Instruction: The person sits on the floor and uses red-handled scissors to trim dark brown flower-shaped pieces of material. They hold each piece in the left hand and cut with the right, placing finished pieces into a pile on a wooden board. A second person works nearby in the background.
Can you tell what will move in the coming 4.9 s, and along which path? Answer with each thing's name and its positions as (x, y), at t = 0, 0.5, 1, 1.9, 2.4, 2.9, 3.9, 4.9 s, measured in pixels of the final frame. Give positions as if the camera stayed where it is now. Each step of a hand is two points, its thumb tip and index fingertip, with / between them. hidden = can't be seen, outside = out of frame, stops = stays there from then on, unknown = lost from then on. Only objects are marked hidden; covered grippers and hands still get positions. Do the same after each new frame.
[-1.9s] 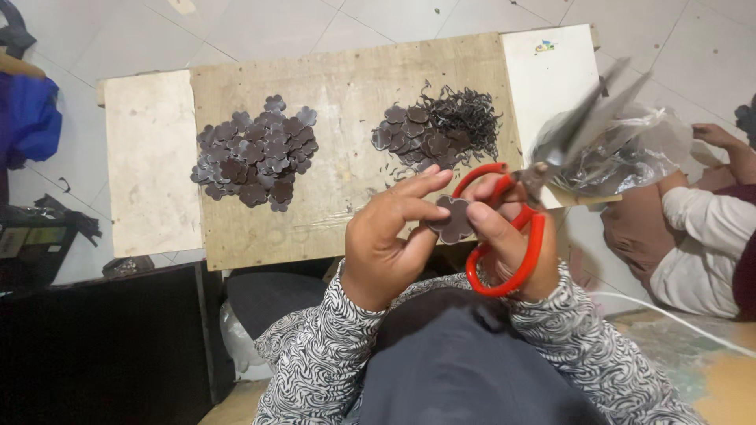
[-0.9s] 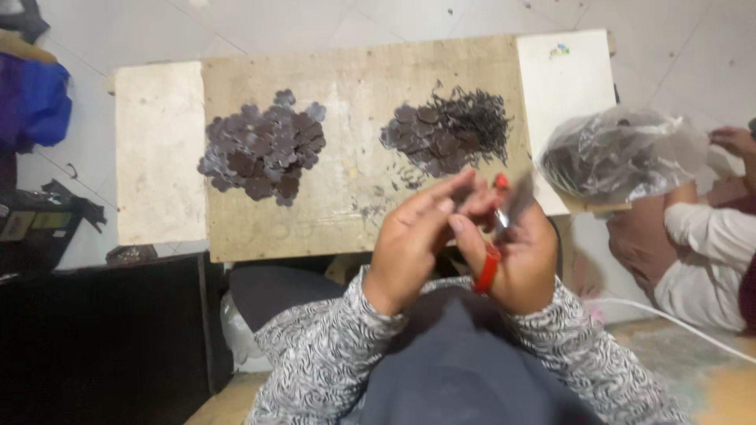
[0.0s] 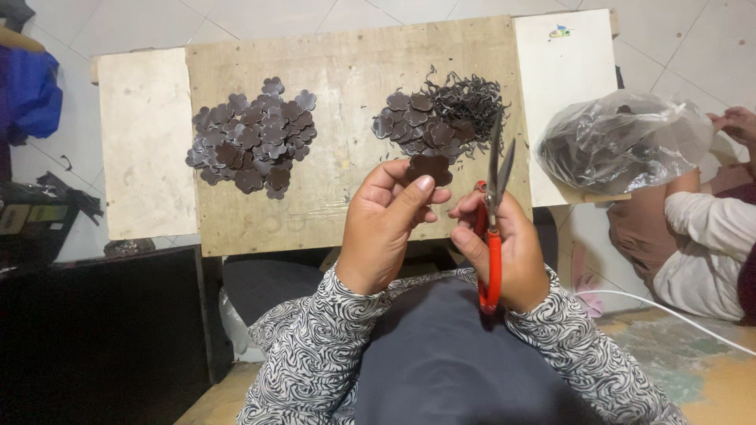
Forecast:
red-handled scissors: (491, 213) (457, 217) (450, 219) (447, 219) (447, 218) (447, 217) (443, 218) (441, 221)
dark brown flower-shaped piece: (429, 171) (415, 170) (422, 180) (422, 178) (420, 177) (418, 176) (410, 173) (406, 177)
left hand: (422, 181)/(423, 169) (412, 183)/(411, 174) (423, 190)/(417, 189) (424, 188)/(416, 190) (423, 186)/(415, 189) (420, 182)/(412, 185) (409, 180)/(403, 182) (407, 184)/(396, 184)
right hand: (456, 234)/(465, 208) (431, 244)/(432, 215) (430, 243)/(422, 217) (437, 234)/(423, 229) (441, 230)/(431, 244) (440, 233)/(432, 245) (436, 234)/(431, 246) (434, 236)/(431, 247)

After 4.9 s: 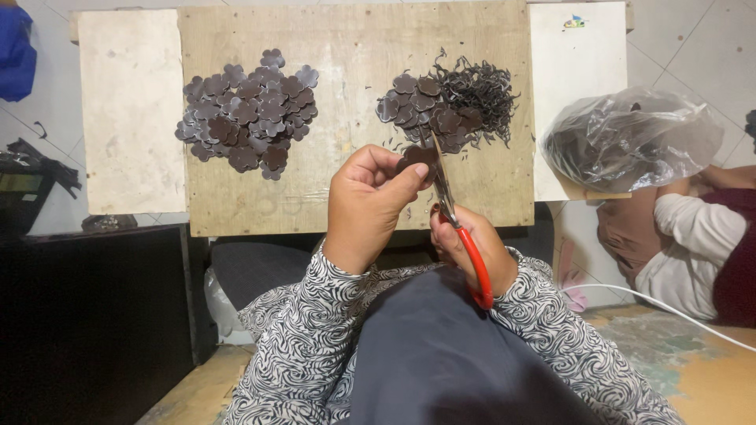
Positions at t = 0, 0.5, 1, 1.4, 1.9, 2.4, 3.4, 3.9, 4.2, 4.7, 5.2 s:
dark brown flower-shaped piece: (418, 163) (413, 161) (418, 165) (418, 166) (423, 172) (421, 170) (430, 177) (432, 180) (439, 179) (441, 175) (425, 175)
left hand: (418, 171)/(406, 169) (416, 168)/(406, 167) (418, 172)/(410, 167) (419, 174)/(411, 169) (424, 178)/(416, 173) (424, 177)/(416, 172) (430, 182)/(428, 177) (429, 183)/(427, 190) (437, 184)/(433, 193) (438, 181)/(438, 184) (422, 175)/(423, 176)
right hand: (442, 226)/(436, 238) (439, 227)/(442, 242) (440, 234)/(437, 242) (441, 231)/(438, 240) (439, 234)/(432, 238) (444, 232)/(434, 238) (451, 227)/(425, 230) (451, 228)/(426, 229) (448, 226)/(428, 223) (447, 219)/(435, 227) (445, 224)/(437, 236)

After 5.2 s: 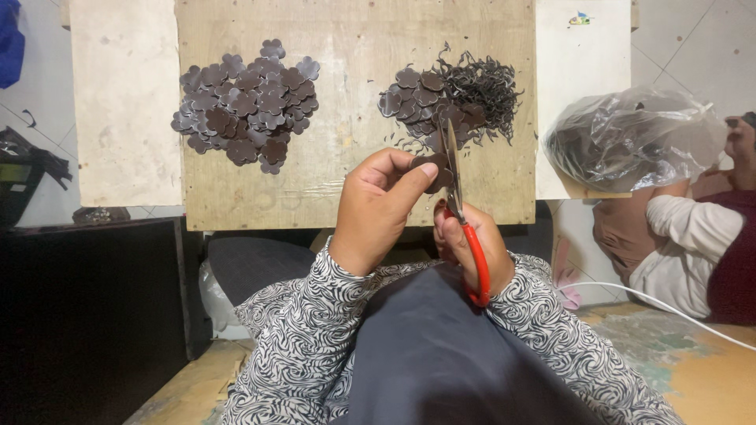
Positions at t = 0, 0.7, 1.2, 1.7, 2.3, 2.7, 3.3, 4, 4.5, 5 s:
dark brown flower-shaped piece: (431, 171) (422, 178) (417, 174) (413, 172) (409, 171) (407, 168) (417, 169) (426, 169) (417, 168) (412, 166)
left hand: (428, 171)/(429, 172) (423, 175)/(420, 180) (419, 172)/(416, 175) (418, 173)/(415, 176) (415, 176)/(412, 177) (416, 170)/(413, 169) (423, 171)/(423, 179) (429, 171)/(427, 183) (423, 171)/(422, 178) (419, 171)/(419, 176)
right hand: (450, 222)/(441, 234) (446, 225)/(437, 235) (442, 226)/(442, 238) (448, 232)/(441, 246) (442, 231)/(442, 244) (444, 230)/(445, 245) (446, 233)/(431, 233) (447, 226)/(434, 235) (442, 227)/(440, 240) (442, 235)/(440, 246)

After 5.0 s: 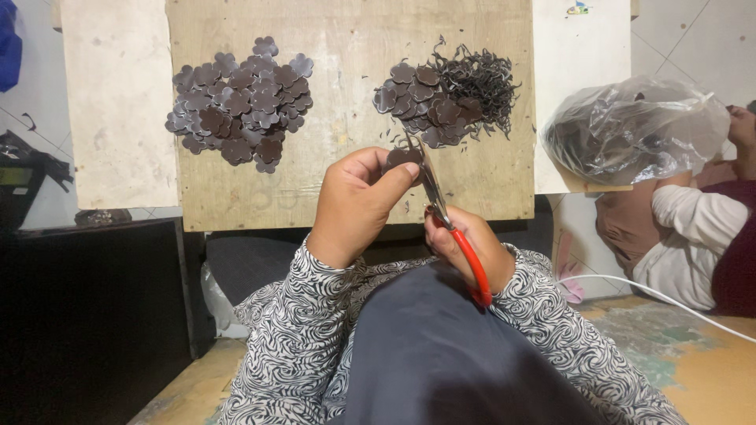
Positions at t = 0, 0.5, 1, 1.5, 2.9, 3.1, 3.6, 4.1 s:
dark brown flower-shaped piece: (404, 163) (404, 164) (412, 162) (405, 166) (417, 178) (419, 180) (421, 178) (427, 179)
left hand: (411, 168)/(412, 173) (411, 169)/(412, 176) (416, 174)/(423, 177) (411, 176)/(413, 185) (418, 184)/(419, 183) (422, 187)/(423, 189) (422, 182)/(425, 185) (429, 184)/(432, 192)
right hand: (436, 232)/(435, 243) (434, 229)/(434, 240) (443, 231)/(436, 242) (436, 232)/(434, 241) (441, 240)/(418, 235) (442, 235)/(421, 237) (443, 229)/(420, 232) (442, 227)/(429, 238)

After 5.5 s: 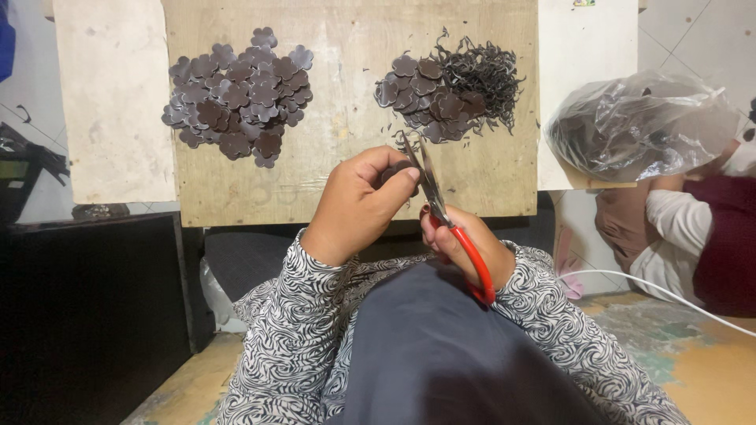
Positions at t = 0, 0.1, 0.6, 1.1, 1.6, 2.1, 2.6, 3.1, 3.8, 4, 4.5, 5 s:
red-handled scissors: (441, 211) (439, 210) (439, 211) (446, 204) (436, 206) (436, 205) (438, 201) (441, 202) (435, 212) (434, 212) (438, 203) (451, 188)
dark brown flower-shaped piece: (399, 172) (399, 171) (398, 172) (407, 162) (407, 159) (408, 158) (412, 155) (410, 152) (403, 165) (402, 165) (409, 155) (385, 147)
left hand: (412, 174)/(414, 179) (413, 174)/(415, 179) (413, 173)/(413, 178) (412, 171)/(418, 165) (414, 169)/(412, 162) (416, 168)/(411, 162) (417, 166)/(415, 160) (413, 161)/(413, 152) (411, 177)/(399, 145) (410, 177)/(398, 145) (413, 162)/(407, 148) (383, 151)/(383, 144)
right hand: (441, 233)/(433, 243) (440, 234)/(434, 243) (433, 225)/(432, 240) (444, 219)/(431, 230) (434, 225)/(424, 235) (434, 220)/(426, 237) (438, 219)/(429, 233) (440, 218)/(431, 232) (435, 236)/(424, 237) (434, 236)/(426, 239) (443, 220)/(420, 232) (441, 205)/(434, 215)

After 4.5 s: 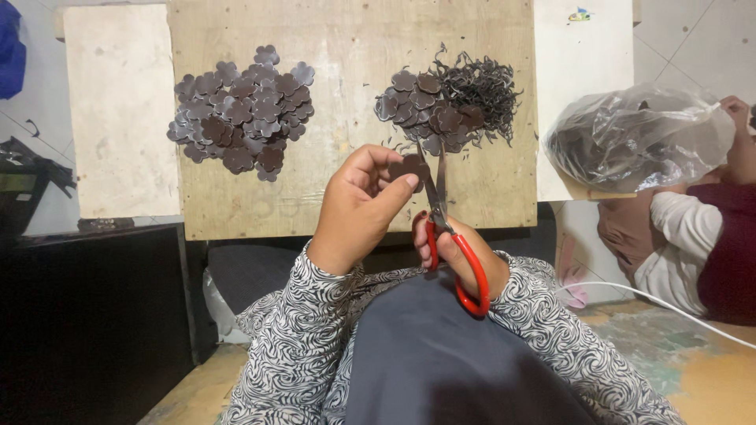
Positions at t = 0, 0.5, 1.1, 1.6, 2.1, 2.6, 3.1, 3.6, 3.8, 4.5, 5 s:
red-handled scissors: (438, 217) (451, 201) (466, 196) (514, 165) (512, 151) (508, 147) (500, 132) (442, 125) (423, 132) (368, 125) (406, 135)
dark brown flower-shaped piece: (409, 171) (385, 161) hidden hidden hidden hidden hidden hidden hidden hidden hidden
left hand: (412, 178)/(406, 164) (384, 165)/(384, 158) (371, 192)/(304, 155) (426, 185)/(381, 133) (445, 149)/(419, 106) (448, 133)/(436, 106) (445, 127)/(428, 100) (468, 166)/(460, 144) (505, 197)/(493, 159) (583, 283)/(609, 258) (640, 332)/(662, 308)
right hand: (443, 235)/(421, 245) (441, 218)/(435, 227) (450, 214)/(454, 220) (488, 181)/(492, 187) (483, 161)/(489, 166) (481, 157)/(488, 161) (473, 144)/(483, 147) (446, 147)/(455, 137) (437, 159)/(448, 146) (420, 134)/(423, 126) (418, 170)/(435, 144)

